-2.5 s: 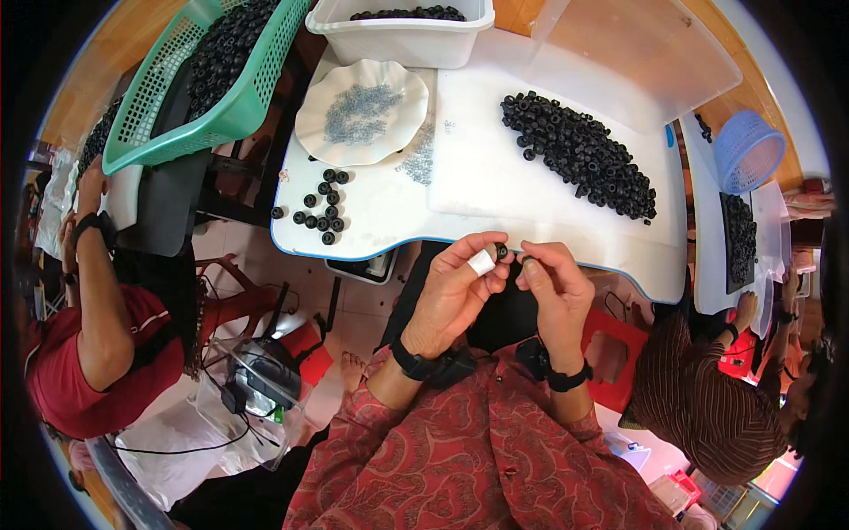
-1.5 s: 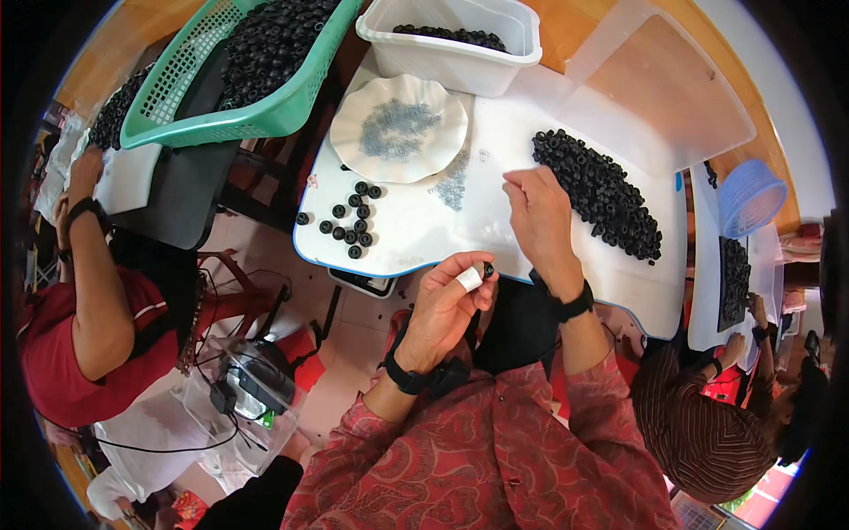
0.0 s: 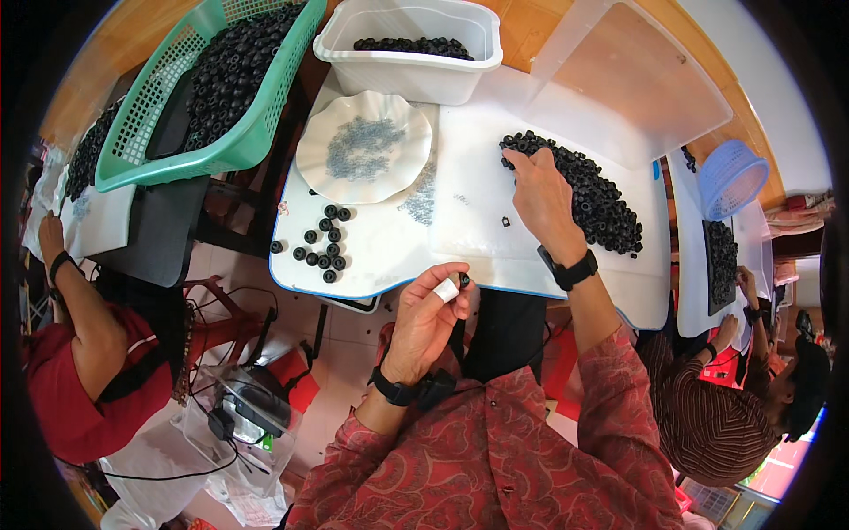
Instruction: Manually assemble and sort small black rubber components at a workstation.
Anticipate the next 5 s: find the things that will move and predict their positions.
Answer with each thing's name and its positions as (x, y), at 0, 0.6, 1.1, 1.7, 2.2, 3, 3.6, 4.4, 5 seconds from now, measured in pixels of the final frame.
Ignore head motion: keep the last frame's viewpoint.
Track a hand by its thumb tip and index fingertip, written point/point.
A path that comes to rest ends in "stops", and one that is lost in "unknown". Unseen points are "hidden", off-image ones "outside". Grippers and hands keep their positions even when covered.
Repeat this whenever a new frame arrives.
round black rubber cap: (463, 278) (464, 278) (465, 279) (482, 275) (493, 281) (500, 287) stops
small black ring insert: hidden hidden (513, 179) (512, 253) (508, 280) (522, 287) (510, 294) (507, 296) (503, 292)
left hand: (452, 283)/(463, 267) (454, 282)/(464, 266) (454, 282)/(465, 265) (471, 278)/(482, 261) (481, 285)/(493, 266) (487, 291)/(499, 272) (491, 292)/(502, 271) (492, 292)/(501, 274) (488, 291)/(494, 268)
right hand: (522, 171)/(513, 160) (515, 172)/(513, 165) (514, 182)/(518, 178) (519, 260)/(516, 235) (512, 289)/(513, 261) (528, 294)/(524, 278) (516, 303)/(522, 290) stops

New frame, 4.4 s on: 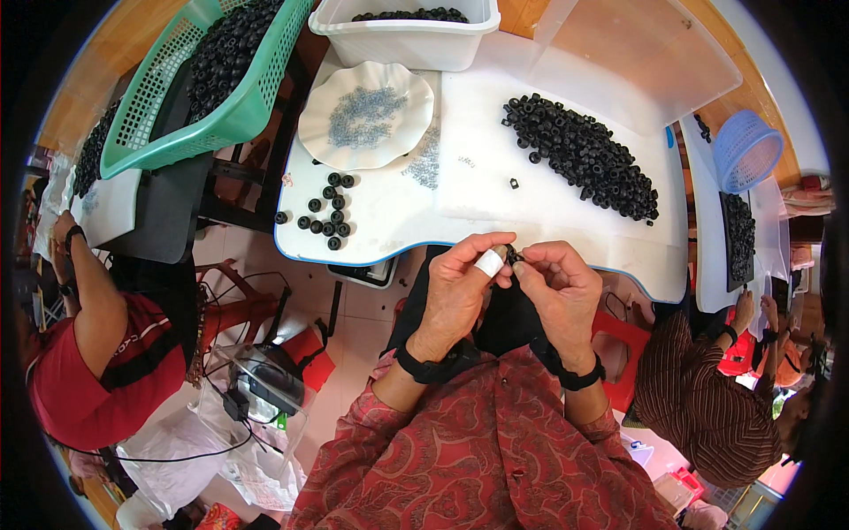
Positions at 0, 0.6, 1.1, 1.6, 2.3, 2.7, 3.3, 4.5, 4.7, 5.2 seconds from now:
round black rubber cap: (509, 252) (507, 250) (505, 249) (506, 253) (505, 256) (505, 256) (511, 267) stops
small black ring insert: (516, 258) (512, 255) (509, 254) (508, 257) hidden hidden hidden (512, 273) stops
left hand: (500, 255)/(509, 236) (496, 254)/(502, 231) (495, 250)/(505, 235) (494, 253)/(505, 239) (494, 257)/(503, 244) (493, 258)/(503, 244) (497, 262)/(497, 237) (516, 305)/(514, 247) (519, 309)/(515, 250) (515, 302)/(509, 249)
right hand: (525, 264)/(529, 256) (520, 263)/(524, 254) (517, 263)/(518, 255) (514, 266)/(518, 258) (513, 270)/(516, 263) (511, 274)/(517, 262) (508, 277)/(515, 240) (513, 284)/(519, 263) (516, 286)/(524, 266) (513, 286)/(522, 271)

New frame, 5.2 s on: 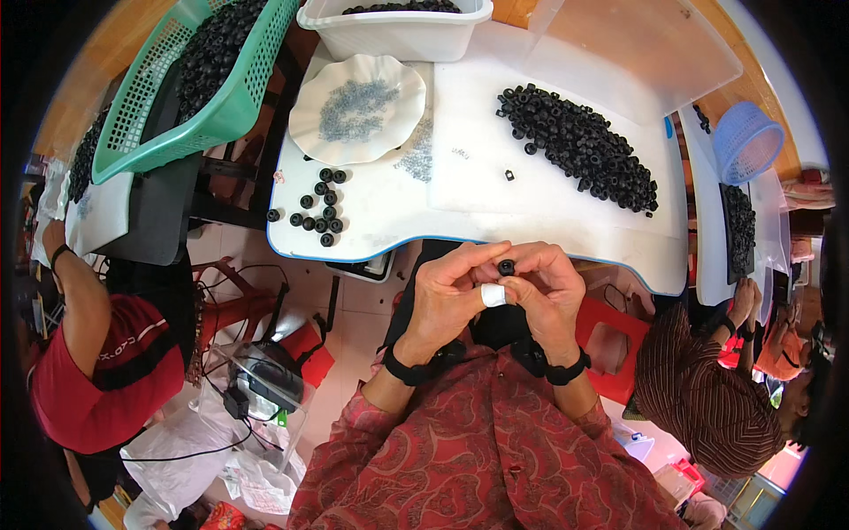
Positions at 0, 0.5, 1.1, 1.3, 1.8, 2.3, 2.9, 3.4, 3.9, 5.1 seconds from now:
round black rubber cap: (505, 268) (506, 261) (500, 254) (499, 251) (503, 252) (503, 255) (507, 258) (511, 243) (525, 238) (512, 222)
small black ring insert: (505, 268) (506, 261) (503, 254) (502, 251) (512, 248) (517, 251) (516, 255) (515, 243) hidden (518, 228)
left hand: (511, 297)/(505, 243) (491, 261)/(498, 227) (488, 255)/(499, 234) (485, 252)/(498, 237) (492, 253)/(501, 236) (489, 256)/(502, 236) (491, 261)/(503, 241) (498, 247)/(508, 230) (513, 247)/(531, 222) (503, 231)/(507, 208)
right hand: (508, 281)/(518, 266) (507, 277)/(521, 226) (506, 265)/(513, 244) (504, 266)/(511, 254) (518, 255)/(519, 242) (525, 254)/(520, 241) (526, 257)/(525, 237) (517, 253)/(513, 235) (533, 245)/(525, 222) (518, 239)/(521, 222)

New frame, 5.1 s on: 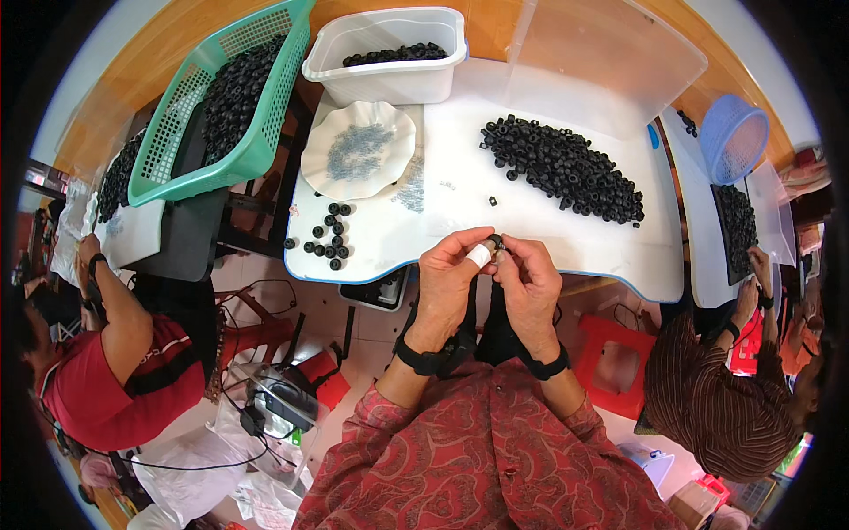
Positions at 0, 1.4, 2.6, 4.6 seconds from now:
round black rubber cap: (495, 241) hidden (485, 258) (487, 260)
small black ring insert: (501, 246) hidden (492, 261) (508, 261)
left hand: (488, 250)/(490, 229) (481, 265)/(489, 259) (475, 265)/(481, 244) (475, 266)/(484, 248)

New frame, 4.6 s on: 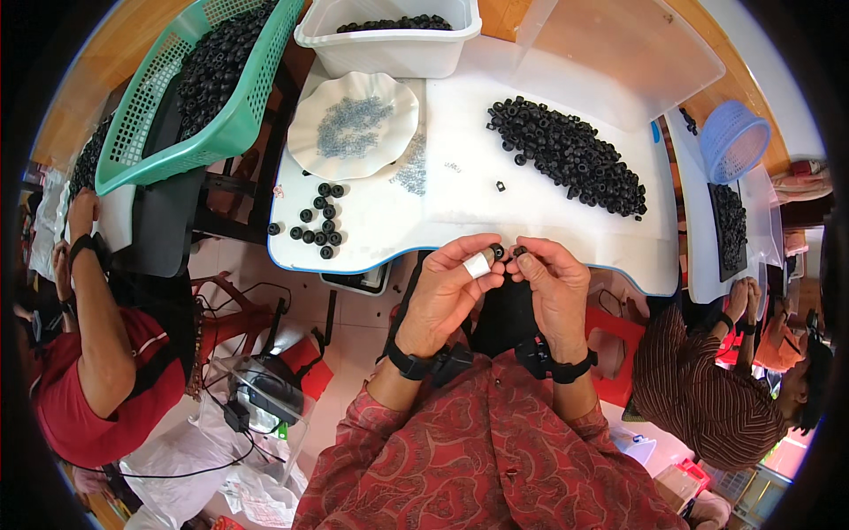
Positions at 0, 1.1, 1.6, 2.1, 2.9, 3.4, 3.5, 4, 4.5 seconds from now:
round black rubber cap: (496, 250) (500, 250) (502, 254) (500, 256) (500, 256) (497, 258) (494, 258) (496, 266) (491, 272)
small black ring insert: (519, 252) (511, 253) (511, 255) (509, 255) (507, 257) (501, 260) (498, 260) (499, 266) (493, 272)
left hand: (483, 256)/(492, 236) (488, 257)/(495, 237) (491, 261)/(496, 240) (492, 261)/(495, 245) (490, 264)/(493, 248) (486, 266)/(492, 249) (484, 265)/(490, 248) (484, 271)/(492, 256) (481, 274)/(489, 261)
right hand: (524, 259)/(520, 241) (513, 260)/(514, 244) (514, 260)/(516, 245) (513, 260)/(515, 249) (512, 266)/(511, 247) (511, 268)/(507, 253) (508, 269)/(504, 253) (505, 273)/(504, 264) (497, 278)/(501, 267)

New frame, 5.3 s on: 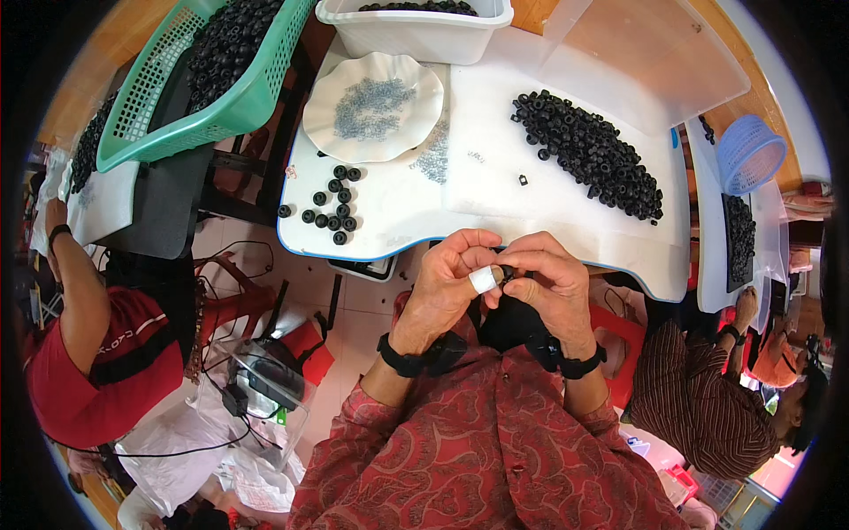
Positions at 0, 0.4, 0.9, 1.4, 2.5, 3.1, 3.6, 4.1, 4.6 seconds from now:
round black rubber cap: (507, 272) (521, 267) (523, 264) (530, 256) (522, 270) (490, 139) hidden hidden hidden
small black ring insert: (509, 272) (524, 267) (523, 264) (530, 256) (522, 270) (490, 139) hidden hidden hidden
left hand: (495, 268)/(497, 239) (508, 268)/(508, 247) (524, 287)/(528, 237) (531, 285)/(530, 231) (519, 273)/(532, 256) (475, 134)/(487, 117) outside (515, 157)/(521, 152) (531, 161)/(536, 150)
right hand: (506, 283)/(502, 260) (516, 283)/(518, 255) (521, 274)/(525, 252) (526, 270)/(531, 244) (536, 271)/(527, 268) (546, 225)/(549, 222) stops

